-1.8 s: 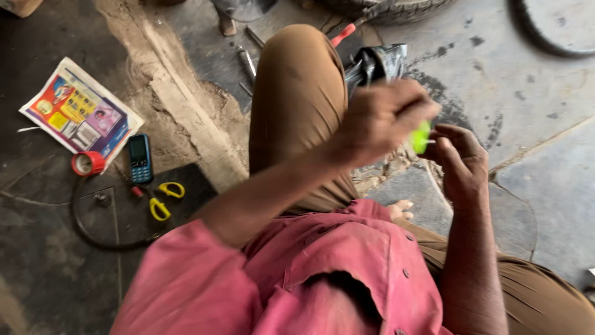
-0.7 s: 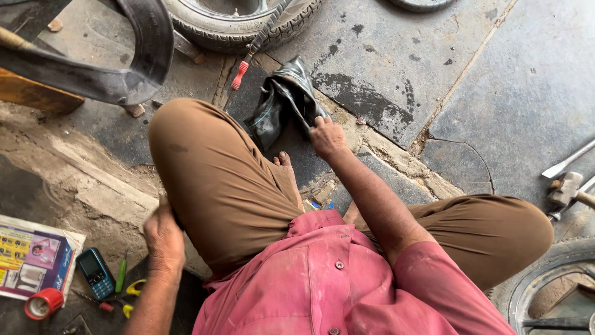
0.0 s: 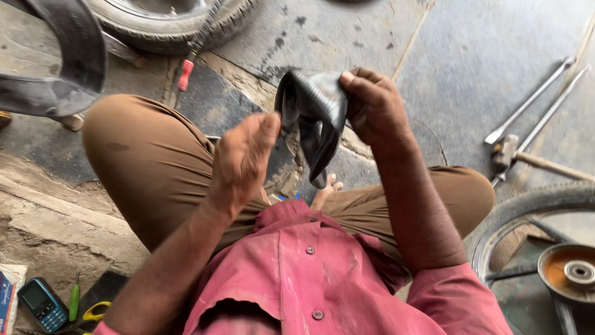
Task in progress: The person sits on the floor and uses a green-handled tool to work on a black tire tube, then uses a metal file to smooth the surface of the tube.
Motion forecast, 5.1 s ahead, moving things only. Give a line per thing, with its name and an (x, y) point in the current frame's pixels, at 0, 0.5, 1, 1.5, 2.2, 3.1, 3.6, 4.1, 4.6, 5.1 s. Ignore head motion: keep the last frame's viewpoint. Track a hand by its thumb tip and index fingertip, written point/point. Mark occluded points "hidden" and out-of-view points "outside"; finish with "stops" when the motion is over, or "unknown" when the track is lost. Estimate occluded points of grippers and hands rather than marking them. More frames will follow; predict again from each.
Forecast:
black inner tube with a turquoise stripe: (314, 116) (333, 125) (326, 108) (322, 109) (263, 89) (180, 135) (178, 146) (199, 142) (137, 147) (201, 154)
left hand: (271, 121)/(273, 131) (283, 100)/(304, 140) (309, 91)/(314, 89) (283, 93)/(295, 117) (217, 26)/(226, 37) (220, 156)/(205, 134) (179, 158)/(208, 137) (185, 154)/(216, 139) (192, 143)/(226, 169) (170, 159)/(201, 146)
right hand: (349, 76)/(343, 78) (365, 118)/(359, 117) (365, 114)/(320, 113) (333, 131)/(322, 104) (313, 108)/(302, 105) unknown

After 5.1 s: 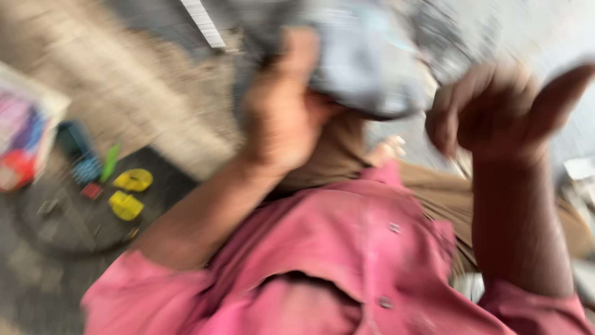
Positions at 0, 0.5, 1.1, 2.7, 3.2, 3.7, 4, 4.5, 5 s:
black inner tube with a turquoise stripe: (349, 58) (308, 80) (331, 119) hidden hidden hidden (511, 53) (514, 70) (446, 52)
flat metal file: hidden hidden hidden (367, 316) (342, 313) (338, 327) outside (564, 321) outside
left hand: (289, 37)/(333, 34) (259, 33)/(278, 27) outside (511, 84)/(486, 93) unknown
right hand: outside/(462, 110) (546, 45)/(498, 61) (469, 85)/(464, 90) outside (327, 315)/(329, 324) (321, 330)/outside outside (506, 292)/(512, 296) (581, 288)/outside

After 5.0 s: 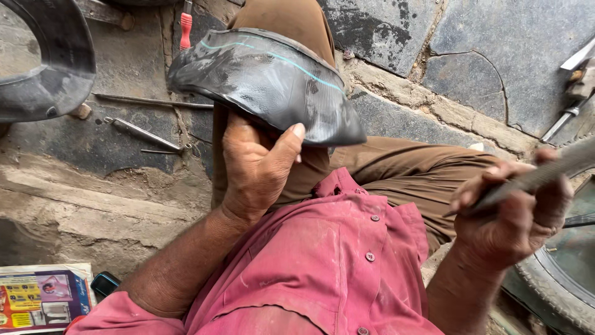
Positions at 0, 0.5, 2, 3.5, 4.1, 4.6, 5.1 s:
black inner tube with a turquoise stripe: (265, 88) (260, 79) (268, 78) (273, 80) (274, 74) stops
flat metal file: (530, 180) (323, 96) (345, 158) (325, 100) (356, 147) (341, 130) (327, 109)
left hand: (300, 129)/(282, 100) (295, 124)/(281, 100) (306, 128)/(291, 106) (312, 125)/(296, 98) (310, 124)/(294, 100) (308, 125)/(291, 98) (308, 124)/(298, 102)
right hand: (497, 190)/(523, 157) (359, 194)/(363, 148) (382, 225)/(379, 176) (372, 184)/(368, 140) (396, 214)/(390, 167) (384, 205)/(379, 156) (375, 195)/(371, 149)

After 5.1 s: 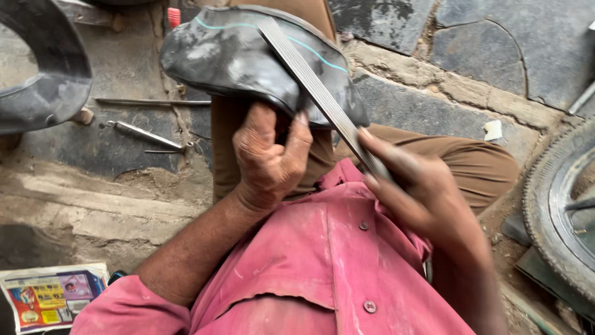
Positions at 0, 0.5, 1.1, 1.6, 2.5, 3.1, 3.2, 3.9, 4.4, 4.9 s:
black inner tube with a turquoise stripe: (258, 63) (263, 57) (269, 60) (273, 56) (271, 55) (262, 58) (266, 63) (257, 58) (255, 59) (260, 58)
flat metal file: (322, 98) (319, 85) (353, 113) (364, 126) (354, 136) (320, 90) (329, 92) (332, 110) (315, 87) (319, 84)
right hand: (377, 187)/(372, 138) (373, 177)/(367, 130) (392, 191)/(388, 141) (403, 200)/(396, 151) (392, 205)/(387, 156) (371, 179)/(367, 132) (377, 179)/(372, 131) (382, 188)/(377, 141) (369, 172)/(363, 126) (372, 172)/(367, 123)

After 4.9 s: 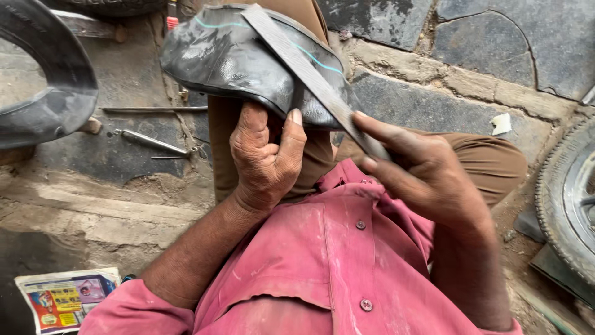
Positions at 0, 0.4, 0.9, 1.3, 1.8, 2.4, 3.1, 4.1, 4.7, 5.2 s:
black inner tube with a turquoise stripe: (256, 61) (253, 59) (262, 61) (264, 53) (269, 56) (270, 57) (264, 60) stops
flat metal file: (316, 84) (316, 83) (333, 95) (328, 89) (343, 98) (351, 123) (342, 101) (354, 127) (322, 88) (328, 96)
left hand: (296, 113)/(281, 87) (296, 113)/(286, 89) (300, 111)/(288, 87) (303, 110)/(293, 84) (306, 112)/(289, 80) (307, 112)/(293, 85) (302, 113)/(289, 85) (301, 113)/(288, 89) (301, 114)/(290, 93) (303, 114)/(291, 96)
right hand: (372, 170)/(365, 121) (371, 170)/(365, 123) (381, 179)/(377, 131) (377, 175)/(372, 127) (386, 183)/(381, 135) (393, 199)/(389, 149) (387, 183)/(381, 134) (394, 199)/(385, 148) (371, 174)/(366, 127) (376, 178)/(370, 132)

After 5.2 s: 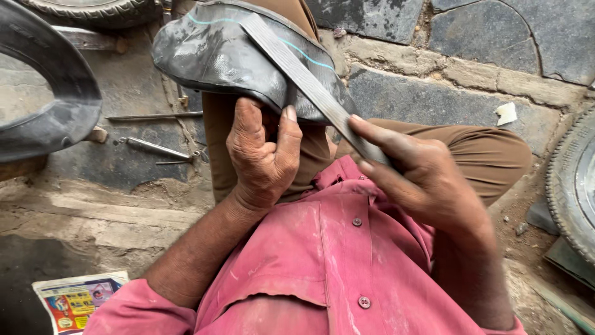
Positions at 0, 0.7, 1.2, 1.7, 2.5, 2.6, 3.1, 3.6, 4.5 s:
black inner tube with a turquoise stripe: (247, 58) (255, 53) (252, 49) (254, 48) (255, 48) (259, 50) (258, 53) (251, 57) (243, 46)
flat metal file: (316, 91) (334, 113) (322, 93) (327, 89) (321, 96) (331, 98) (345, 106) (356, 89) (345, 92)
left hand: (291, 110)/(277, 93) (298, 105)/(287, 93) (299, 102)/(286, 87) (298, 102)/(284, 90) (299, 104)/(292, 94) (299, 105)/(290, 92) (300, 106)/(293, 100) (295, 117)/(279, 112) (305, 105)/(285, 84)
right hand: (369, 171)/(361, 124) (384, 184)/(375, 134) (373, 174)/(367, 126) (377, 170)/(370, 123) (375, 176)/(368, 128) (384, 176)/(376, 128) (390, 182)/(383, 133) (399, 175)/(394, 127) (387, 177)/(383, 129)

